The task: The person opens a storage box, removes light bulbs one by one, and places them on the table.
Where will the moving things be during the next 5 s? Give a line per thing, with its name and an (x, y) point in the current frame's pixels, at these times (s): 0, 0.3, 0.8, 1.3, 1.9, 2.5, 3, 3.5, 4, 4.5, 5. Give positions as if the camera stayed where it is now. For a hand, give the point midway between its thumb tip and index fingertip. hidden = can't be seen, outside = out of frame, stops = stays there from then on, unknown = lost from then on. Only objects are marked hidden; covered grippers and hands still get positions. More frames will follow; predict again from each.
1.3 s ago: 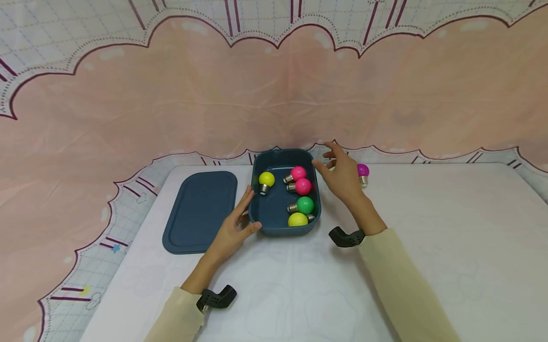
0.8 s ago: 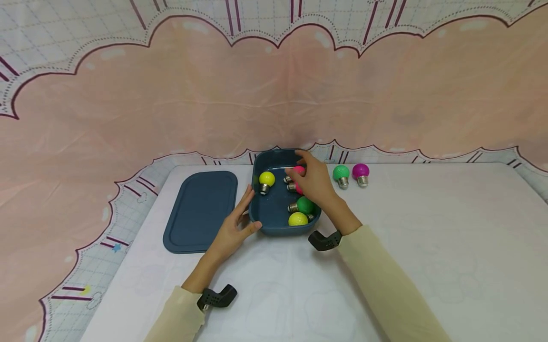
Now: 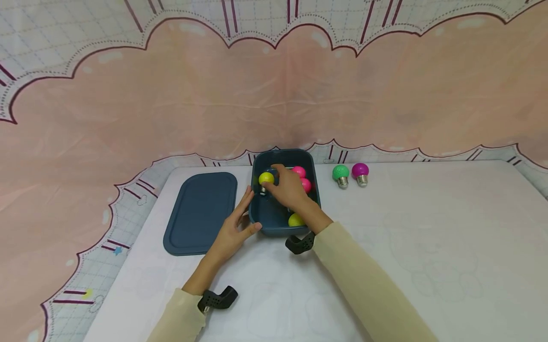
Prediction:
yellow light bulb: (266, 181) (266, 180) (266, 183) (266, 186) (265, 186) (272, 178) (283, 168) (309, 158) (344, 152) (373, 153) (388, 159)
right hand: (261, 174) (260, 176) (257, 181) (255, 183) (255, 183) (263, 175) (274, 167) (299, 156) (336, 149) (364, 149) (380, 155)

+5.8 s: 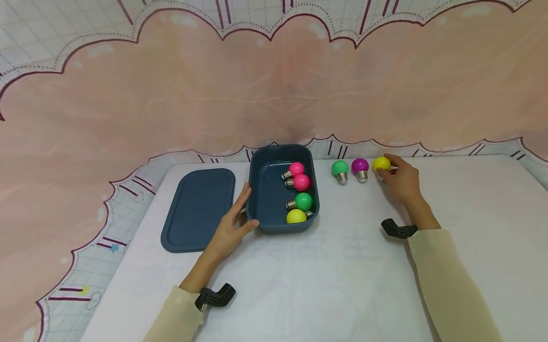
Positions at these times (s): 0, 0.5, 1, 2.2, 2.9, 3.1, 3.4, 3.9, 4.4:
right hand: (377, 162) (377, 161) (378, 161) (380, 161) (385, 151) (378, 148) (357, 149) (321, 159) (293, 184)

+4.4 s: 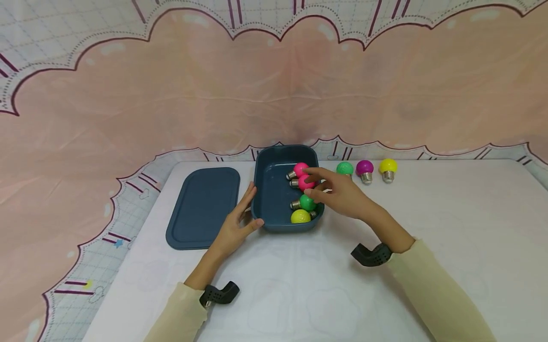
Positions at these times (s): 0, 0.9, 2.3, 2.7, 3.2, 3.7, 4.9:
yellow light bulb: (301, 217) (301, 217) (280, 203) (281, 203) (280, 199) (290, 185) (357, 154)
right hand: (298, 184) (278, 198) (271, 201) (271, 204) (271, 200) (281, 186) (349, 154)

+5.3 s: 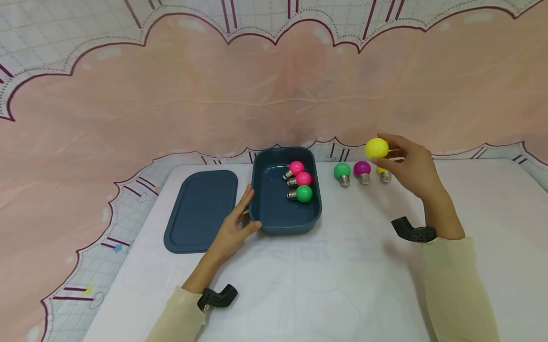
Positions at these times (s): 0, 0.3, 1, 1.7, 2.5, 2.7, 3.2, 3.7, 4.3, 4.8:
yellow light bulb: (378, 149) (393, 147) (414, 156) (410, 167) (406, 168) stops
right hand: (370, 147) (385, 144) (407, 151) (405, 163) (403, 164) (403, 163) (404, 163) (408, 159) (409, 145) (384, 142)

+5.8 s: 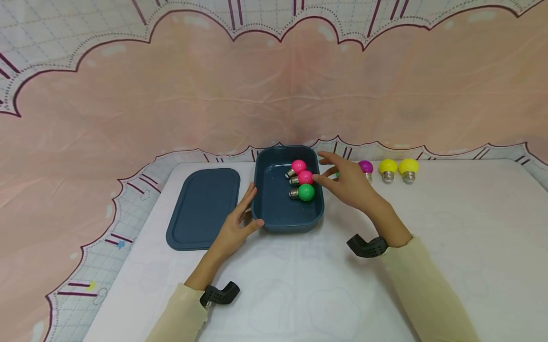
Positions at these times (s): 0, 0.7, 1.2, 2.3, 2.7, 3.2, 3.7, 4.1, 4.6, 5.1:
green light bulb: (304, 193) (304, 193) (297, 192) (268, 201) (270, 201) (269, 203) (269, 204) (269, 206) (276, 190) (303, 173)
right hand: (310, 165) (289, 175) (282, 176) (272, 192) (265, 199) (264, 203) (262, 204) (262, 207) (268, 193) (294, 174)

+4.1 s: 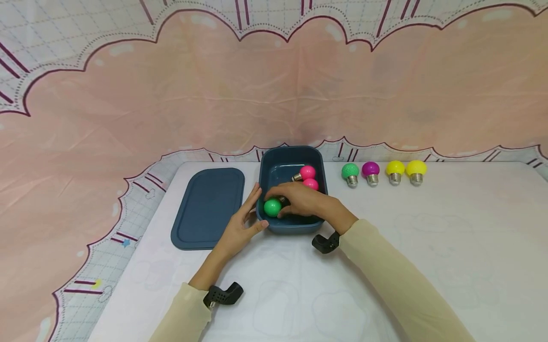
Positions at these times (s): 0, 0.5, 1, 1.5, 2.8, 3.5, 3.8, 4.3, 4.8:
green light bulb: (273, 207) (281, 192) (309, 175) (334, 170) (355, 190) (356, 195) stops
right hand: (266, 209) (273, 194) (299, 176) (322, 170) (348, 187) (349, 193) (350, 193) stops

